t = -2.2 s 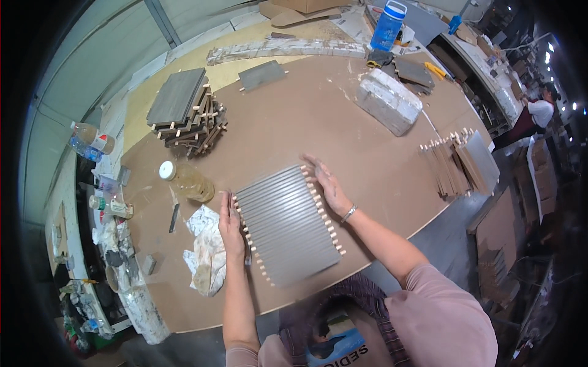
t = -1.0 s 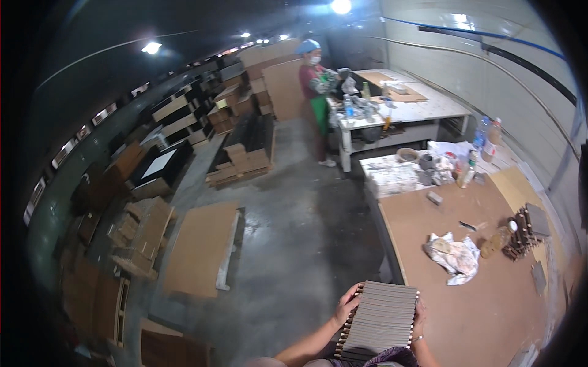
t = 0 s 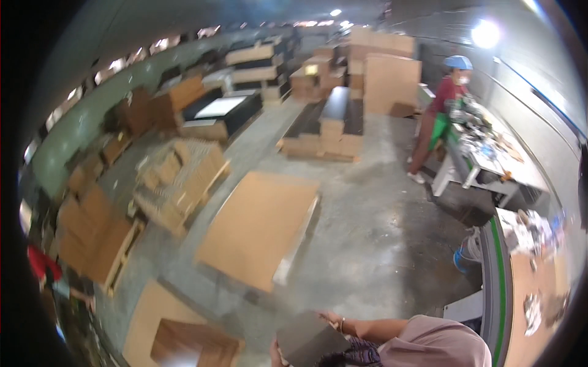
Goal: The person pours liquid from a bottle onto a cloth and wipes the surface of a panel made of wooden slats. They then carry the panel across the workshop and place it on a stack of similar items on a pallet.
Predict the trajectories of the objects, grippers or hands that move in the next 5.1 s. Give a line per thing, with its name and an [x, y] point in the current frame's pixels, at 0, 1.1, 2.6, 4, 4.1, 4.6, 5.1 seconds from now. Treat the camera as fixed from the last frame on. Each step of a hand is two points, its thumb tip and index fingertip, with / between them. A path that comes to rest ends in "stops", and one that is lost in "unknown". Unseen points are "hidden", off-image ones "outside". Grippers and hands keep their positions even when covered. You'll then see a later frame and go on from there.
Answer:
bundle of grey panels with dowels: [311, 339] [175, 278] [125, 209] [154, 188] [155, 187] [157, 181] [157, 181]
left hand: [274, 334]/[286, 330] [161, 273]/[170, 273] [121, 217]/[130, 219] [156, 195]/[160, 197] [156, 193]/[159, 196] [153, 203]/[156, 206] [144, 222]/[143, 224]
right hand: [316, 310]/[314, 316] [190, 271]/[192, 279] [147, 213]/[143, 219] [168, 196]/[169, 198] [168, 195]/[170, 197] [175, 195]/[175, 200] [167, 223]/[169, 229]

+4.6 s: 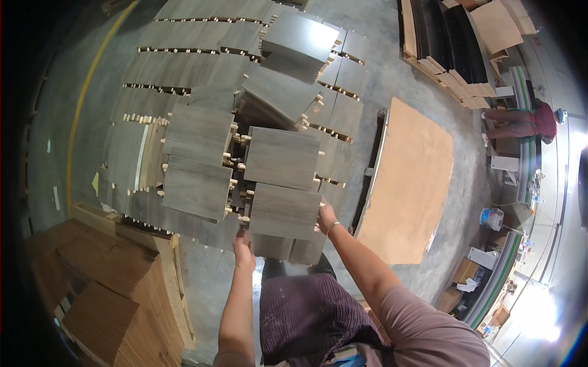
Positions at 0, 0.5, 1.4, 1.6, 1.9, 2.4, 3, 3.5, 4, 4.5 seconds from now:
left hand: [240, 230]/[245, 225] [246, 277]/[247, 282] [341, 280]/[336, 276] [377, 294]/[370, 292] [405, 284]/[399, 283] [451, 266]/[448, 264] [466, 285]/[464, 283] [480, 278]/[479, 278] [488, 311]/[485, 311] [479, 325]/[476, 324]
right hand: [317, 194]/[309, 197] [352, 275]/[352, 276] [328, 352]/[323, 352] [351, 350]/[346, 349] [398, 336]/[394, 335] [405, 333]/[399, 332] [428, 327]/[424, 327] [455, 317]/[453, 315] [466, 335]/[466, 331] [469, 338]/[469, 335]

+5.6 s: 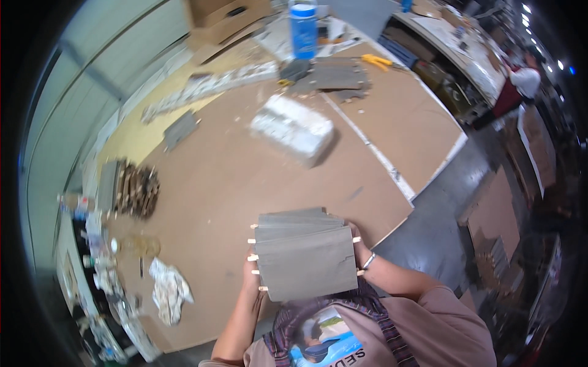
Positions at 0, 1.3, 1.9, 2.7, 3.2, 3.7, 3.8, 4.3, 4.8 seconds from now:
bundle of grey panels with dowels: [305, 255] [206, 273] [206, 276] [218, 291] [221, 288] [220, 287] [222, 287] [222, 282] [223, 281]
left hand: [253, 243]/[268, 240] [176, 274]/[174, 260] [211, 304]/[193, 275] [185, 311]/[187, 292] [168, 284]/[170, 267] [184, 281]/[173, 264] [184, 283]/[173, 266] [187, 277]/[176, 258] [206, 260]/[198, 237]
right hand: [335, 215]/[318, 222] [222, 257]/[215, 230] [209, 244]/[205, 219] [219, 259]/[214, 236] [220, 255]/[215, 234] [225, 260]/[224, 235] [233, 268]/[234, 241] [251, 311]/[250, 277] [245, 281]/[246, 249]

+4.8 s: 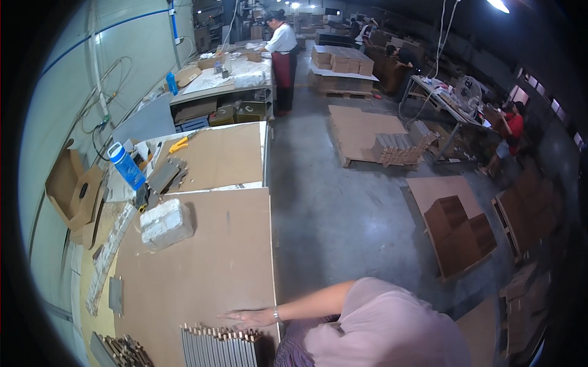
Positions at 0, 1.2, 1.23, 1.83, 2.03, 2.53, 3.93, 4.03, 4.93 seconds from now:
left hand: [195, 339]/[180, 334] [191, 334]/[189, 325] [189, 339]/[188, 330] outside outside outside outside outside outside
right hand: [238, 334]/[218, 318] [185, 334]/[175, 326] [186, 336]/[175, 328] [166, 335]/[162, 331] outside/[170, 365] outside outside outside outside

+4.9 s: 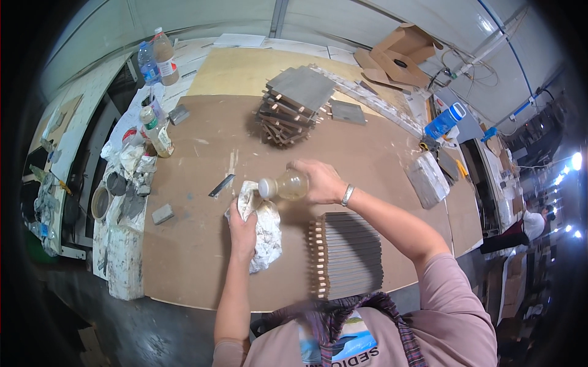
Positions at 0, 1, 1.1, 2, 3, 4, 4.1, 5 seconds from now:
stained white cloth: [259, 229] [280, 236] [280, 236] [255, 240] [328, 202] [344, 208] [340, 202] [324, 219]
white-capped bottle of yellowish liquid: [288, 185] [321, 182] [321, 182] [265, 168] [286, 173] stops
left hand: [254, 216]/[246, 195] [262, 211]/[269, 199] [262, 212]/[268, 199] [232, 226]/[241, 214] [317, 218]/[332, 210] [350, 222]/[368, 214] [331, 219]/[348, 213] [335, 221]/[349, 210]
right hand: [297, 194]/[289, 168] [312, 187]/[308, 177] [313, 186]/[308, 177] [258, 189]/[259, 155] [356, 212]/[346, 210] stops

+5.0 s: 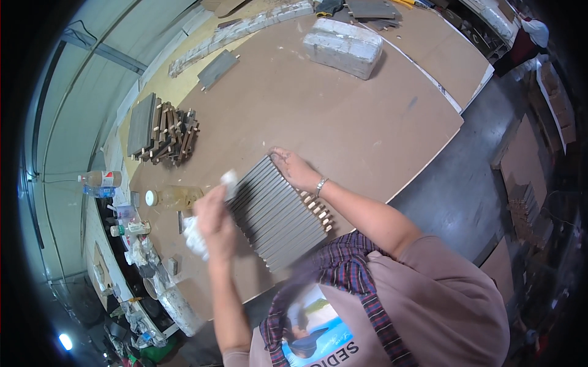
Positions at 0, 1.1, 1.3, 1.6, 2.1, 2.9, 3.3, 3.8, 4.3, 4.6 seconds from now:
stained white cloth: [204, 220] [235, 222] [216, 223] [217, 212] [213, 208] [225, 219] [235, 214] [207, 229] [261, 238] [254, 241]
left hand: [230, 204]/[229, 186] [276, 218]/[290, 197] [226, 243]/[234, 228] [248, 210]/[256, 195] [217, 212]/[222, 197] [250, 234]/[260, 222] [256, 217]/[265, 200] [221, 247]/[227, 233] [294, 243]/[309, 222] [279, 255]/[289, 236]
right hand: [269, 158]/[266, 158] [273, 167]/[266, 155] [275, 166]/[267, 155] [277, 165]/[271, 153] [275, 166]/[268, 153] [294, 182]/[280, 165] [292, 182]/[279, 166] [313, 225]/[305, 171] [313, 247]/[300, 189] [313, 244]/[301, 186]

